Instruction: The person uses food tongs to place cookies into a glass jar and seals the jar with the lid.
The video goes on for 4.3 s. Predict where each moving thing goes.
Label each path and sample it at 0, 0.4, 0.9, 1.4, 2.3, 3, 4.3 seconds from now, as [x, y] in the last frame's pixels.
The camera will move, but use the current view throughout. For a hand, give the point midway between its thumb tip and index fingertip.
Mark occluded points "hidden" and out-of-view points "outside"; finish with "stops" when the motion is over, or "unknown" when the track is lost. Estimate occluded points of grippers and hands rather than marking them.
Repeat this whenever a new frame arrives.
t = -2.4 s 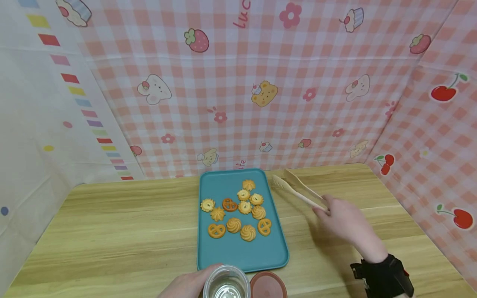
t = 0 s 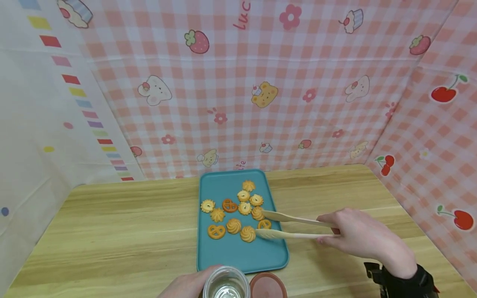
wooden food tongs: [302, 228] [301, 229] [301, 227] [299, 229] [287, 254] [285, 273] [278, 258]
golden pretzel-shaped cookie: [265, 225] [265, 225] [264, 225] [258, 226] [230, 261] [222, 286] [226, 296]
right hand: [309, 230] [310, 231] [312, 233] [310, 231] [304, 251] [299, 270] [292, 254]

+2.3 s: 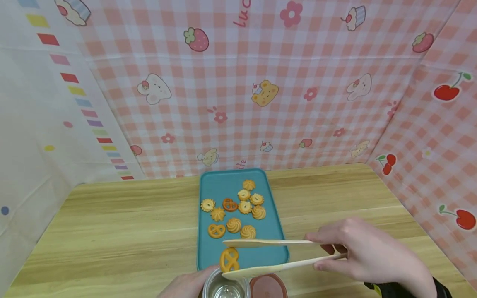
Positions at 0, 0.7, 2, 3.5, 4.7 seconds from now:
wooden food tongs: [287, 254] [285, 273] [278, 259] [253, 233] [253, 237]
golden pretzel-shaped cookie: [230, 261] [222, 286] [226, 296] stops
right hand: [304, 251] [299, 270] [292, 255] [264, 236] [267, 243]

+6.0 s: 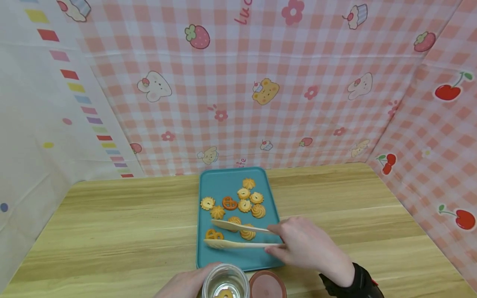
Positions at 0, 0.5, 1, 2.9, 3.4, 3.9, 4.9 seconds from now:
wooden food tongs: [253, 237] [252, 238] [255, 234] [283, 271] [279, 247] [279, 237] [286, 230]
golden pretzel-shaped cookie: [214, 236] [213, 236] [216, 233] [231, 288] stops
right hand: [266, 240] [264, 242] [268, 235] [301, 267] [297, 249] [294, 239] [298, 236]

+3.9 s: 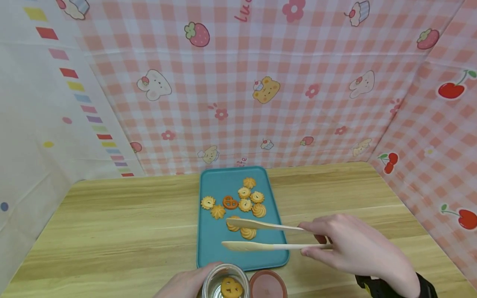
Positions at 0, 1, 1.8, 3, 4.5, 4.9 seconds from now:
wooden food tongs: [279, 237] [286, 230] [287, 230] [285, 233] [281, 269] [281, 272]
round swirl cookie: [248, 233] [248, 233] [249, 229] [242, 234] [223, 281] [222, 283]
right hand: [294, 239] [299, 236] [299, 236] [298, 238] [296, 266] [296, 267]

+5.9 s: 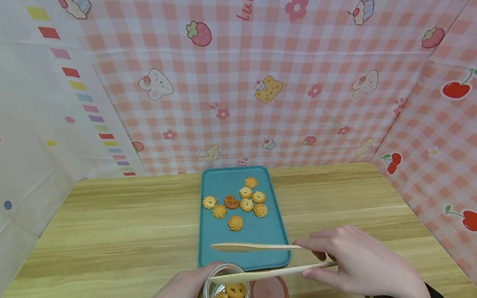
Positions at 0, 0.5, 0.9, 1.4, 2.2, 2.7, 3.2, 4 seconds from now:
wooden food tongs: [277, 259] [276, 248] [277, 233] [275, 230] [274, 227] [274, 227] [274, 228] [282, 233]
round swirl cookie: [236, 223] [236, 223] [236, 223] [236, 223] [236, 223] [235, 221] [234, 224] [229, 230]
right hand: [293, 257] [291, 246] [292, 238] [288, 235] [286, 234] [285, 233] [289, 235] [300, 238]

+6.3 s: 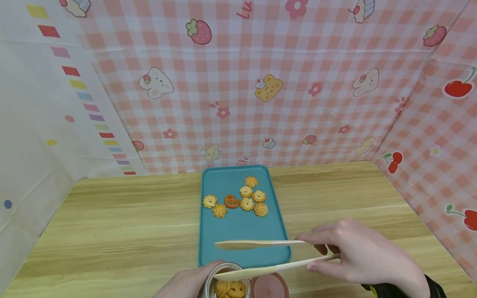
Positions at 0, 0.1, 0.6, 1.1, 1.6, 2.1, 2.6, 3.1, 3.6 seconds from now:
wooden food tongs: [281, 254] [282, 249] [287, 221] [290, 217] [293, 215] [295, 214] [295, 215] [294, 216] [292, 220]
right hand: [296, 252] [296, 248] [297, 226] [303, 226] [303, 222] [304, 220] [303, 221] [306, 225] [307, 228]

